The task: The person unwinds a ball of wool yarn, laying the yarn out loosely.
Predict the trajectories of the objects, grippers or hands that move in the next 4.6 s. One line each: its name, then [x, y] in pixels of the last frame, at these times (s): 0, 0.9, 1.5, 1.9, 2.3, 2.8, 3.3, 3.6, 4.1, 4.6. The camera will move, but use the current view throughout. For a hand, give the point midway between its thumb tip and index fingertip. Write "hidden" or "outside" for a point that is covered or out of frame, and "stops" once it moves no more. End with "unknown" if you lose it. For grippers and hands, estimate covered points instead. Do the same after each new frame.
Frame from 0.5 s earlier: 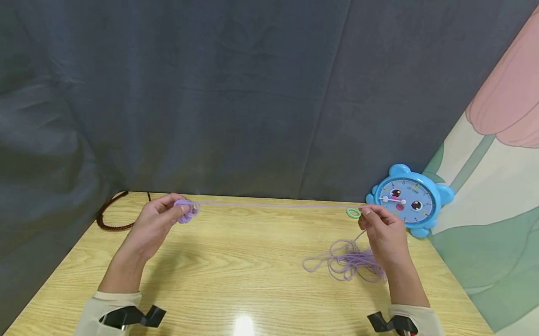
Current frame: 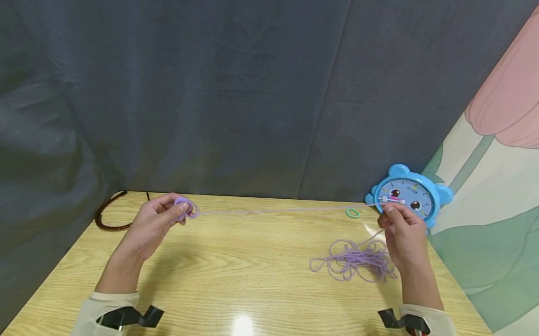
right hand: [392, 206] [430, 207] [421, 217] [406, 213] [334, 207] [274, 212] [237, 217] [222, 220] [218, 221] [243, 213]

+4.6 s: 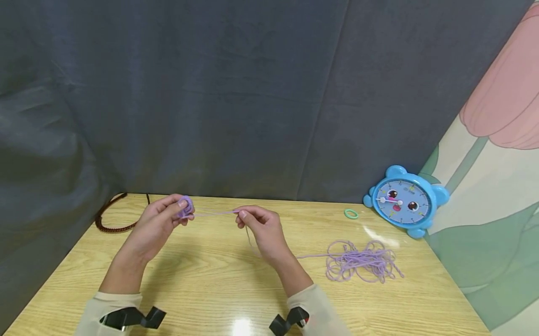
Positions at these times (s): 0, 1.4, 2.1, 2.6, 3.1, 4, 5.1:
right hand: [243, 214] [314, 205] [352, 201] [388, 197] [414, 197] [451, 208] [457, 211]

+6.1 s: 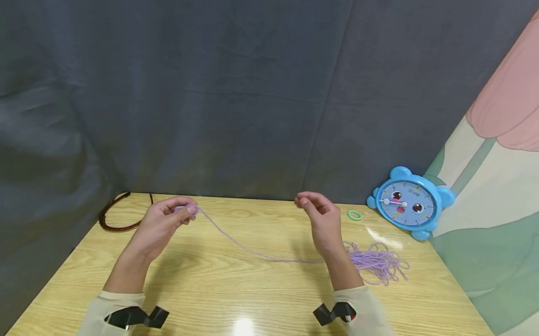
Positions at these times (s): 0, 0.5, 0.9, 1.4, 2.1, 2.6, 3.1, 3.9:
purple wool yarn: [189, 211] [195, 213] [199, 215] [204, 215] [202, 214] [205, 219] [266, 214] [359, 263]
left hand: [202, 208] [209, 211] [213, 213] [214, 213] [210, 209] [209, 213] [209, 212] [230, 222]
right hand: [305, 197] [254, 207] [227, 219] [231, 224] [277, 215] [300, 211] [331, 207] [382, 218]

